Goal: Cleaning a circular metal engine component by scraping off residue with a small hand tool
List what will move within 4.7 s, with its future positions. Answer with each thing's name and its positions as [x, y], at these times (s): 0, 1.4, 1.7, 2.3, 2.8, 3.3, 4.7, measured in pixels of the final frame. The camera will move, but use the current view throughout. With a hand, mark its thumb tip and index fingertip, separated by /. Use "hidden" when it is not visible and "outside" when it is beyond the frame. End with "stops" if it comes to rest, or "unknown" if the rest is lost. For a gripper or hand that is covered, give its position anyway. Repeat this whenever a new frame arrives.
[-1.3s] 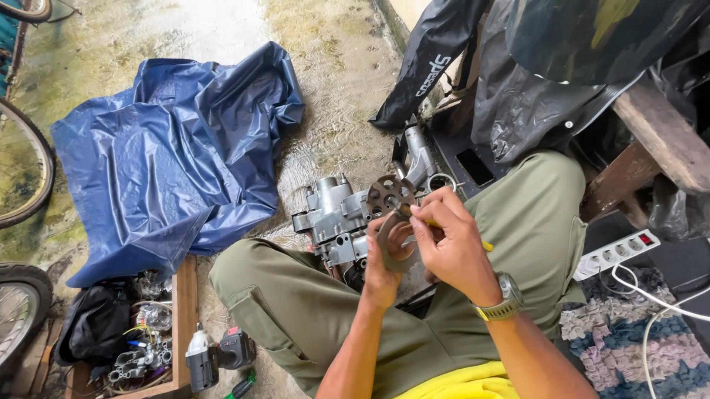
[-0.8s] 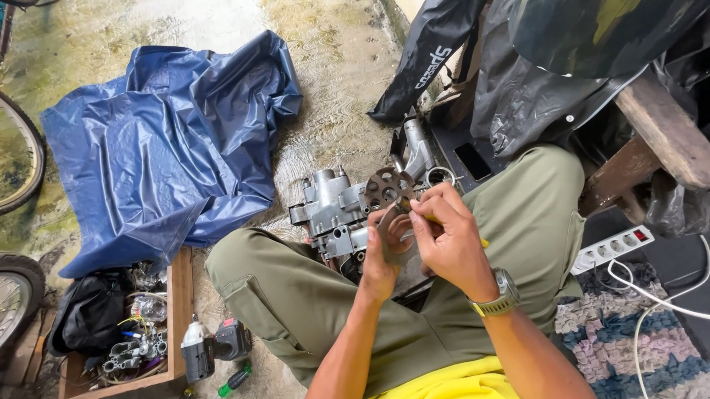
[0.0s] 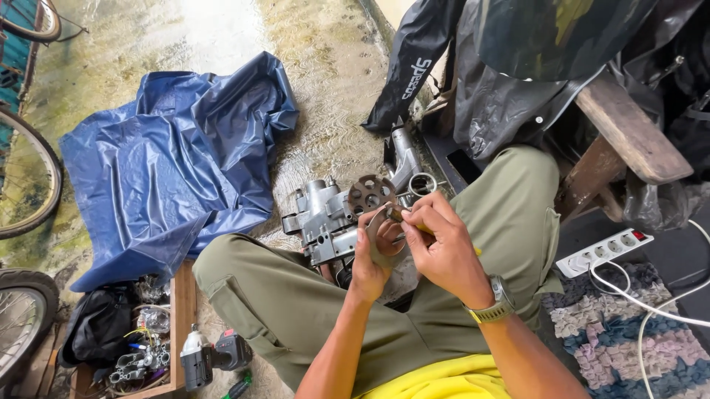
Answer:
flat metal ring: [385, 236] [400, 261] [402, 265] [390, 270] [379, 267] [380, 270] [375, 271]
small yellow-handled scraper knife: [410, 219] [434, 244] [420, 246] [401, 248] [395, 257] [390, 252] [383, 257]
left hand: [359, 233]/[385, 215] [360, 257]/[384, 234] [372, 263]/[396, 241] [360, 269]/[387, 248] [353, 266]/[379, 248] [355, 264]/[378, 252] [347, 268]/[372, 250]
right hand: [405, 223]/[406, 225] [425, 240]/[424, 232] [414, 246]/[413, 249] [396, 249]/[398, 254] [386, 256]/[391, 262] [385, 254]/[386, 259] [379, 257]/[378, 262]

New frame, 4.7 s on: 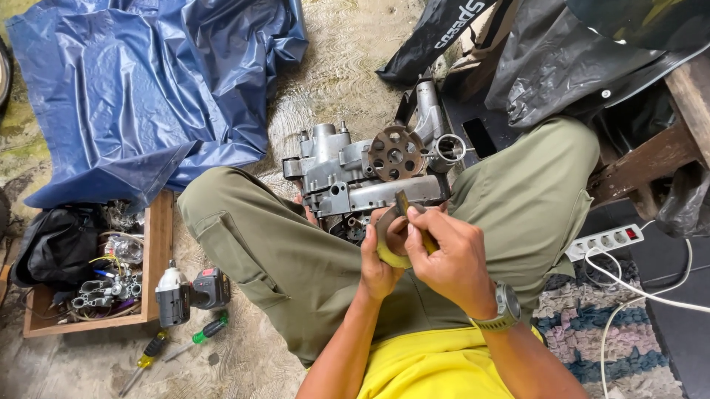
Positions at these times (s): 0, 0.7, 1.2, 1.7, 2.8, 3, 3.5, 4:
small yellow-handled scraper knife: [416, 223] [414, 221] [414, 219] [411, 228] [443, 205] [426, 223] stops
right hand: [412, 222]/[408, 227] [409, 223]/[407, 227] [411, 222]/[409, 226] [408, 227]/[405, 231] [443, 213]/[441, 210] [422, 222]/[421, 222] [416, 222]/[416, 226] [412, 221]/[414, 227]

